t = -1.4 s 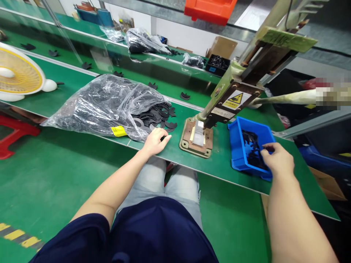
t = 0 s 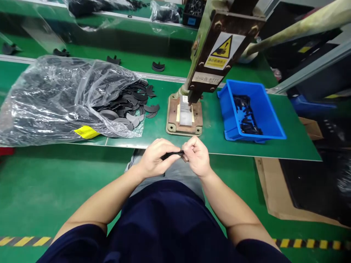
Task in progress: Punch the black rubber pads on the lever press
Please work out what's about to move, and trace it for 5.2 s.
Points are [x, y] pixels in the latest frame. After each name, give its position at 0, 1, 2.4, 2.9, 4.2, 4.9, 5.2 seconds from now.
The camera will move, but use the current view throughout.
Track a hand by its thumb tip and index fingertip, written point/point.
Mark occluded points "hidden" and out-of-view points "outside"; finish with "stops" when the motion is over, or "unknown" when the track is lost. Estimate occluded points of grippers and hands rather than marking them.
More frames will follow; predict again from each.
tape-wrapped press lever: [307, 26] outside [249, 95] [247, 95] [246, 97] [248, 95] [249, 95]
thin black strip: [175, 153] [186, 108] stops
curved black rubber pad: hidden hidden [161, 107] [171, 105] [183, 110] [188, 110] [188, 110]
curved black rubber pad: hidden hidden hidden hidden hidden [153, 108] [162, 108]
left hand: [179, 157]/[182, 151] [179, 108]/[181, 108] [157, 109]/[162, 101] [173, 109]/[168, 107] [191, 110]/[185, 107] [156, 113]/[149, 107] [160, 109]/[156, 109]
right hand: [186, 146]/[187, 150] outside/[327, 32] [253, 130]/[246, 135] [248, 131]/[245, 135] [253, 131]/[247, 135] stops

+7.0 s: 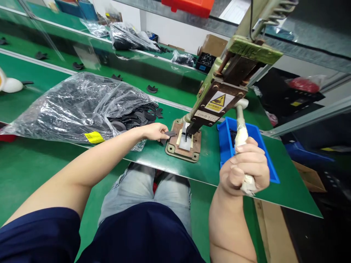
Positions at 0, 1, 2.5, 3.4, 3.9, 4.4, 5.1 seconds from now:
tape-wrapped press lever: [241, 134] [242, 135] [310, 100] stops
thin black strip: [187, 134] [187, 134] [187, 153] [180, 153] [168, 132] hidden hidden
curved black rubber pad: [186, 136] [186, 136] [184, 155] [179, 149] [165, 136] hidden hidden
curved black rubber pad: [171, 134] [181, 130] [174, 150] [173, 155] [165, 130] hidden hidden
left hand: [170, 140]/[166, 135] [186, 133]/[178, 130] [183, 153]/[172, 152] [178, 154]/[168, 154] [171, 132]/[163, 135] [179, 101]/[176, 100] [162, 136]/[159, 142]
right hand: [234, 165]/[235, 170] [236, 167]/[235, 172] [174, 155]/[179, 151] [176, 160]/[174, 158] [197, 158]/[198, 150] [205, 159]/[203, 154] [235, 161]/[239, 156]

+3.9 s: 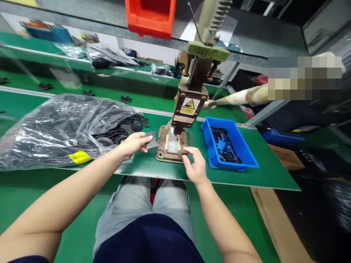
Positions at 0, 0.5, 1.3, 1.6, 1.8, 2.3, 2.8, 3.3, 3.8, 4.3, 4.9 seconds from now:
tape-wrapped press lever: [250, 96] [250, 96] [250, 96] [250, 96] [250, 96] [250, 96] [250, 96] [250, 96] [251, 98] [214, 132] [216, 137]
thin black strip: hidden hidden hidden hidden [219, 149] [202, 148] [171, 170] [171, 168] [173, 137] stops
left hand: [156, 138]/[149, 142] [161, 108]/[158, 108] [148, 143]/[147, 150] [149, 147]/[147, 152] [149, 148]/[148, 152] [156, 150]/[155, 144] [169, 172]/[170, 168] [167, 170]/[170, 166] [167, 140]/[172, 139] [166, 136]/[168, 136] unknown
right hand: [183, 158]/[182, 150] [191, 158]/[189, 153] [220, 154]/[222, 149] unknown

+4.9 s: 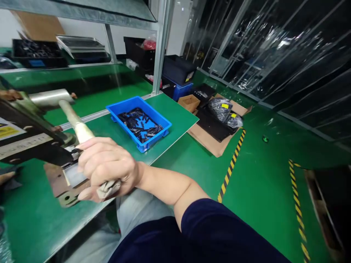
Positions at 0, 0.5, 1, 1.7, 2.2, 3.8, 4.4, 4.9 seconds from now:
tape-wrapped press lever: [84, 134] [70, 132] [70, 132] [75, 131] [74, 131] [82, 125] [79, 128] [82, 128]
curved black rubber pad: hidden outside [45, 170] [44, 166] [52, 169] stops
curved black rubber pad: hidden hidden hidden hidden hidden [14, 193] [42, 169] [41, 166]
right hand: [70, 199]/[86, 186] [68, 189]/[83, 184] [61, 192]/[82, 184] [60, 189]/[84, 182] [62, 191]/[84, 183] [67, 185]/[97, 168] [55, 194]/[90, 178] [60, 192]/[91, 177]

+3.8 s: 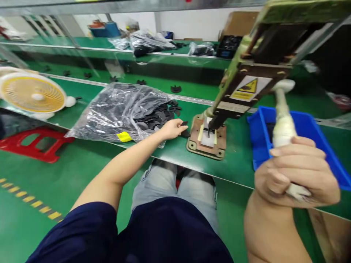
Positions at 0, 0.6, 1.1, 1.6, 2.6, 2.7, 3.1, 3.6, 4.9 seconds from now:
tape-wrapped press lever: [284, 128] [286, 129] [286, 130] [286, 132] outside outside outside stops
thin black strip: [209, 130] [209, 130] [209, 130] [209, 130] [209, 130] [209, 130] [209, 149] [208, 153] [192, 138]
curved black rubber pad: [209, 132] [209, 132] [209, 132] [209, 132] [209, 132] [209, 132] [205, 150] [203, 153] [190, 142]
curved black rubber pad: [185, 129] [200, 128] [202, 126] [202, 127] [201, 129] [200, 129] [195, 149] [195, 153] [190, 136]
left hand: [188, 126]/[182, 129] [206, 126]/[198, 128] [207, 128]/[200, 128] [208, 128]/[201, 128] [209, 129]/[203, 130] [207, 128]/[200, 130] [206, 148]/[193, 148] [207, 155]/[193, 152] [197, 136]/[189, 141]
right hand: [280, 174]/[277, 174] [279, 175]/[274, 178] [278, 176]/[272, 177] [277, 177]/[276, 181] outside outside [199, 153]/[202, 147] [202, 156]/[201, 153] [216, 163]/[215, 153]

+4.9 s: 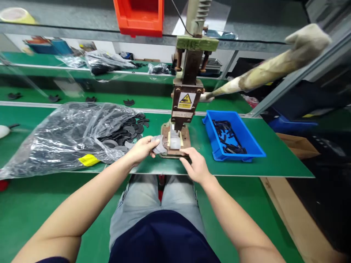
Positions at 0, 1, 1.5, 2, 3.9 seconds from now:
tape-wrapped press lever: [247, 81] [247, 81] [247, 81] [247, 81] [234, 95]
thin black strip: hidden hidden hidden [210, 145] [175, 135]
left hand: [163, 141]/[158, 146] [154, 137]/[152, 146] [151, 150]/[152, 154] [154, 151]/[151, 149] [173, 136]/[174, 136]
right hand: [182, 160]/[180, 151] [216, 145]/[215, 142] unknown

